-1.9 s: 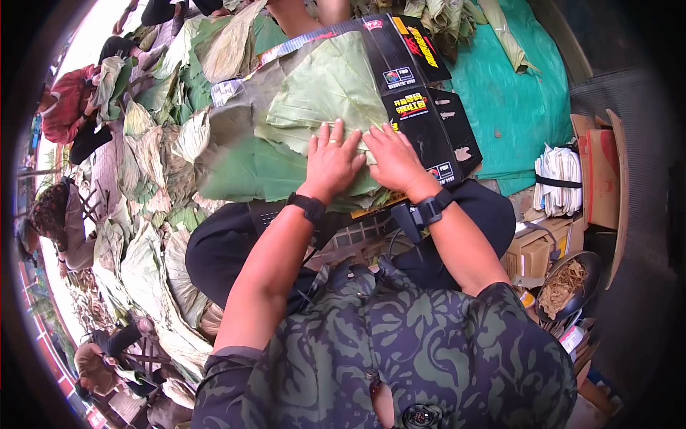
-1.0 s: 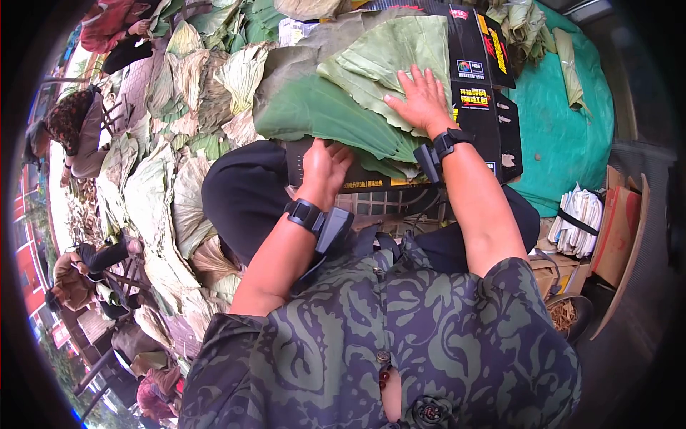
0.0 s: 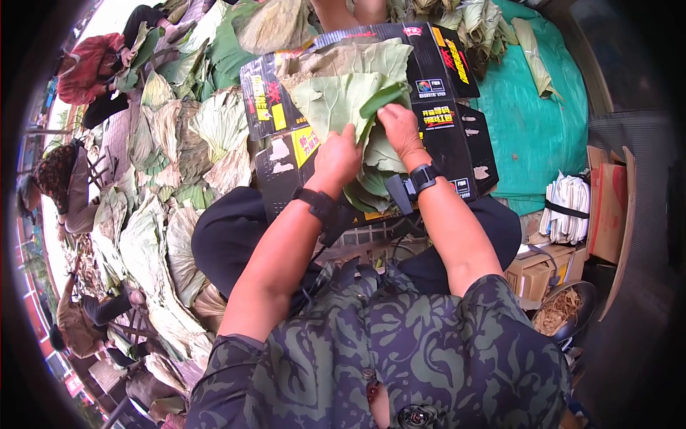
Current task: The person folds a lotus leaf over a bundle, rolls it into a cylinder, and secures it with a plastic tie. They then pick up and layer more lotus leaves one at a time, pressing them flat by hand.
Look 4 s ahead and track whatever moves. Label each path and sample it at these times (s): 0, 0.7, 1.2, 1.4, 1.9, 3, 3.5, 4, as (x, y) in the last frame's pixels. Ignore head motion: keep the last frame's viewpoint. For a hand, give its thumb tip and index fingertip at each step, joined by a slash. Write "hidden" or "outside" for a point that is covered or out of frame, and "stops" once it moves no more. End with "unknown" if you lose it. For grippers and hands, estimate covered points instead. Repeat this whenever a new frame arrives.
pale green lotus leaf bundle: (352, 113) (349, 117) (352, 100) (349, 107) (349, 119) (338, 133) (332, 133) (343, 128)
left hand: (358, 143)/(349, 127) (370, 177)/(367, 168) (377, 137)/(371, 125) (367, 123)/(365, 111) (367, 121)/(366, 127) (353, 129)/(345, 103) (310, 161)/(311, 155) (342, 150)/(342, 142)
right hand: (375, 111)/(378, 112) (376, 130)/(370, 106) (374, 128)/(367, 110) (374, 136)/(374, 116) (392, 156)/(404, 142) (360, 154)/(361, 141) unknown

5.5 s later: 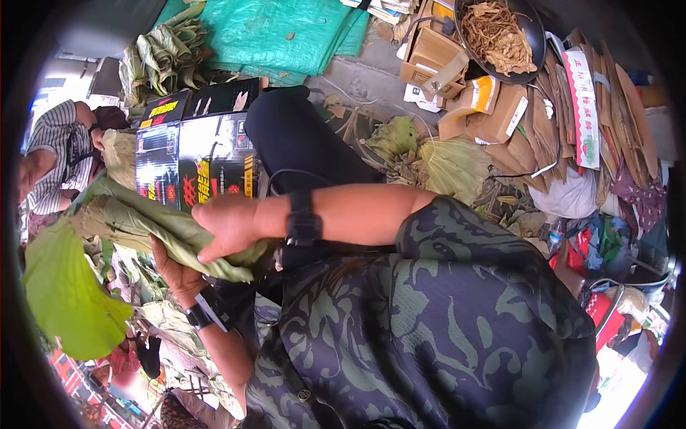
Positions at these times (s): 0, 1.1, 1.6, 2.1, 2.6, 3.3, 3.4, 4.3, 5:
pale green lotus leaf bundle: (171, 231) (169, 209) (148, 202) (184, 235) (186, 245) (197, 231) (199, 231) (191, 247) (197, 239)
white plastic tie: (348, 94) (353, 94) (157, 100) (175, 276) (186, 267) (181, 234) (195, 302) (183, 271) (197, 264)
left hand: (147, 239)/(161, 215) (166, 229)/(181, 216) (167, 233)/(184, 197) (194, 242)/(194, 233) (189, 250)/(179, 252) (212, 234)/(210, 231) (214, 233)/(208, 229) (193, 246)/(193, 240) (196, 237)/(191, 237)
right hand: (208, 261)/(210, 226) (367, 112)/(367, 112) (198, 121)/(196, 118) (199, 234)/(198, 228) (205, 235)/(201, 231) (189, 292)/(183, 287) (163, 301)/(159, 292) (191, 247)/(184, 246) (196, 236)/(195, 237)

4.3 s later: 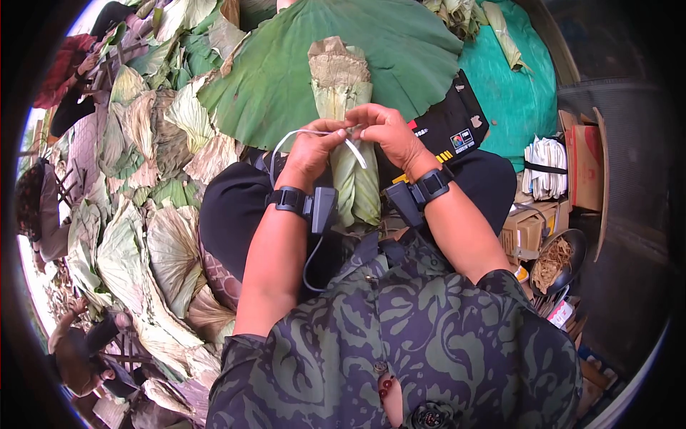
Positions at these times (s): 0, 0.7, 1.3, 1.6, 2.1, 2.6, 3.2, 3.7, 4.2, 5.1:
pale green lotus leaf bundle: (346, 129) (349, 132) (349, 132) (349, 128) (353, 131) (351, 134) (352, 138) (351, 138) (350, 139) (305, 106)
white plastic tie: (322, 132) (333, 147) (336, 140) (338, 139) (337, 131) (378, 113) (362, 138) (363, 142) (355, 145) (365, 120)
left hand: (347, 130)/(347, 125) (351, 128)/(349, 121) (356, 130)/(345, 129) (354, 131)/(344, 132) (368, 127)/(363, 133) (363, 129)/(359, 131) (366, 139)/(366, 135) (351, 125)/(348, 121) (357, 125)/(349, 125) (350, 124)/(350, 129)
right hand: (359, 134)/(347, 119) (360, 131)/(350, 125) (365, 133)/(360, 132) (372, 125)/(374, 119) (376, 131)/(375, 130) (368, 138)/(374, 139) (379, 125)/(377, 121) (361, 130)/(353, 121) (367, 120)/(364, 115) (366, 182)/(385, 136)

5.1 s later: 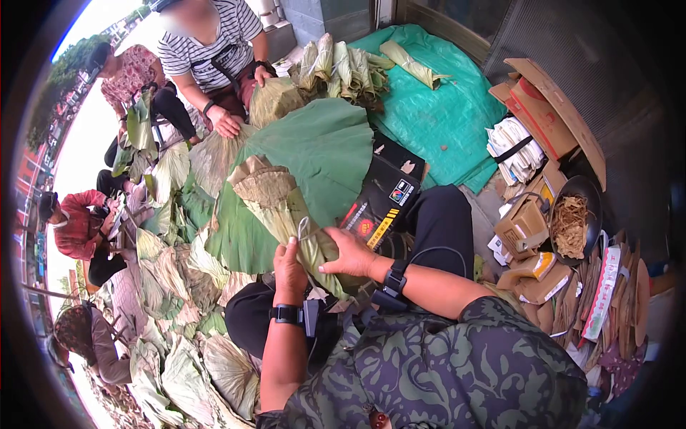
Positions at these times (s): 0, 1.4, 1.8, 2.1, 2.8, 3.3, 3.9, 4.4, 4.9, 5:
pale green lotus leaf bundle: (292, 223) (395, 65) stops
large fresh green lotus leaf: (302, 172) (295, 186) (309, 200) (303, 201) (320, 191) stops
tan dried lotus leaf: (277, 100) (277, 100) (277, 100) (277, 100) (343, 146) (338, 152) (336, 149) (367, 154) (374, 155) (366, 174)
grey-green dried lotus leaf: (217, 159) (217, 159) (217, 159) (217, 159) (217, 159) (217, 159) (217, 159) (217, 159) (217, 159) (307, 156)
left hand: (291, 237)/(297, 239) (248, 252)/(244, 254) (277, 274)/(271, 276) (246, 276)/(210, 292) (324, 220)/(316, 203) (300, 220)/(287, 212) (304, 198)/(279, 179) (394, 108)/(380, 76) (410, 202)/(410, 188) (426, 229)/(426, 217)
right hand: (322, 271)/(326, 230) (345, 214)/(341, 196) (353, 203)/(346, 185) (358, 191)/(350, 172) (337, 181)/(334, 175) (344, 198)/(341, 193) (330, 189)/(320, 168) (326, 187)/(317, 171) (344, 191)/(343, 190) (350, 193)/(347, 192)

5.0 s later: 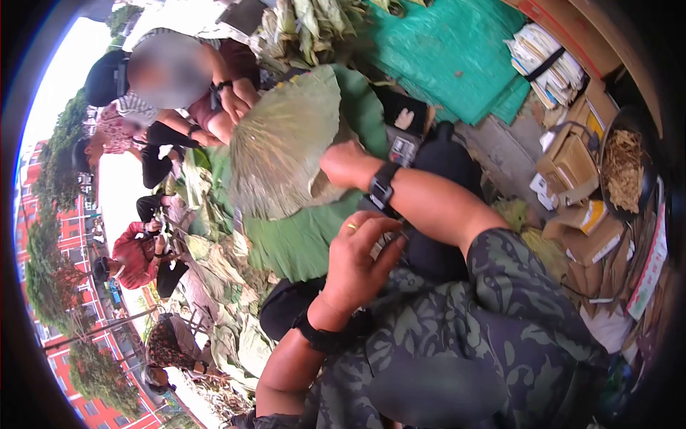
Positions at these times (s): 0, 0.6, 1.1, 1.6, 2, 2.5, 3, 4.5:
large fresh green lotus leaf: (305, 188) (305, 188) (305, 188) (305, 188) (305, 188) (305, 188) (305, 188) (266, 202)
tan dried lotus leaf: (334, 161) (349, 197) stops
grey-green dried lotus leaf: (284, 145) (282, 138) (280, 141) (283, 150) (285, 173) (289, 213) stops
left hand: (395, 240)/(392, 226) (476, 295)/(473, 274) (476, 302)/(475, 285) (510, 392)/(517, 385) (478, 400)/(484, 410) (424, 425)/outside outside outside
right hand: (336, 174)/(335, 172) (342, 170)/(341, 166) (356, 183)/(352, 178) (329, 172)/(320, 165) (340, 202)/(341, 195) (301, 236)/(299, 227) (306, 229)/(300, 219) (275, 177)/(258, 179)

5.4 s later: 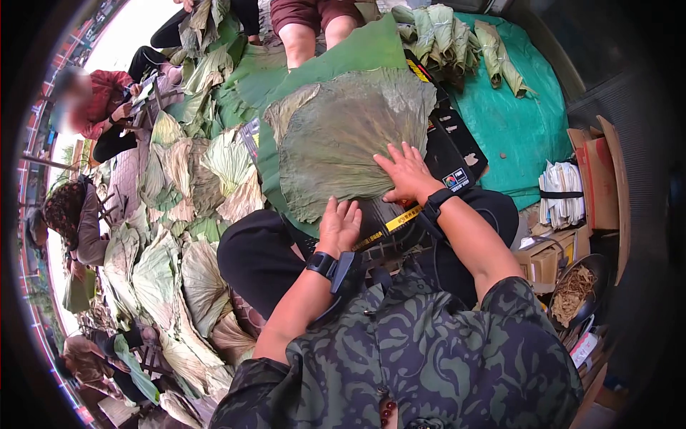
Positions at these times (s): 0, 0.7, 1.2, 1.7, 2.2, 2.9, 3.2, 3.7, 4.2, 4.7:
large fresh green lotus leaf: (332, 123) (317, 131) (324, 133) (324, 132) (301, 131) (317, 161) (314, 166) (207, 7) (353, 151) (373, 158)
tan dried lotus leaf: (287, 110) (309, 141) (312, 158) (317, 183) (301, 132) (295, 145) (311, 124) (548, 113) (575, 138) (274, 217)
grey-green dried lotus leaf: (354, 137) (315, 84) (312, 106) (312, 128) (275, 120) (338, 151) (298, 110) (566, 113) (602, 114) (339, 161)
left hand: (330, 196)/(339, 201) (324, 180)/(329, 181) (335, 185)/(338, 186) (317, 186)/(329, 183) (305, 177)/(309, 165) (296, 203)/(317, 177) (299, 192)/(309, 180) (243, 27)/(243, 20) (436, 182)/(427, 171) (318, 192)/(351, 187)
right hand: (390, 197)/(378, 155) (385, 127)/(378, 113) (333, 144)/(340, 134) (329, 174)/(335, 160) (324, 142)/(316, 128) (317, 197)/(316, 163) (344, 153)/(341, 154) (577, 144)/(579, 128) (572, 165)/(579, 153) (362, 223)/(346, 198)

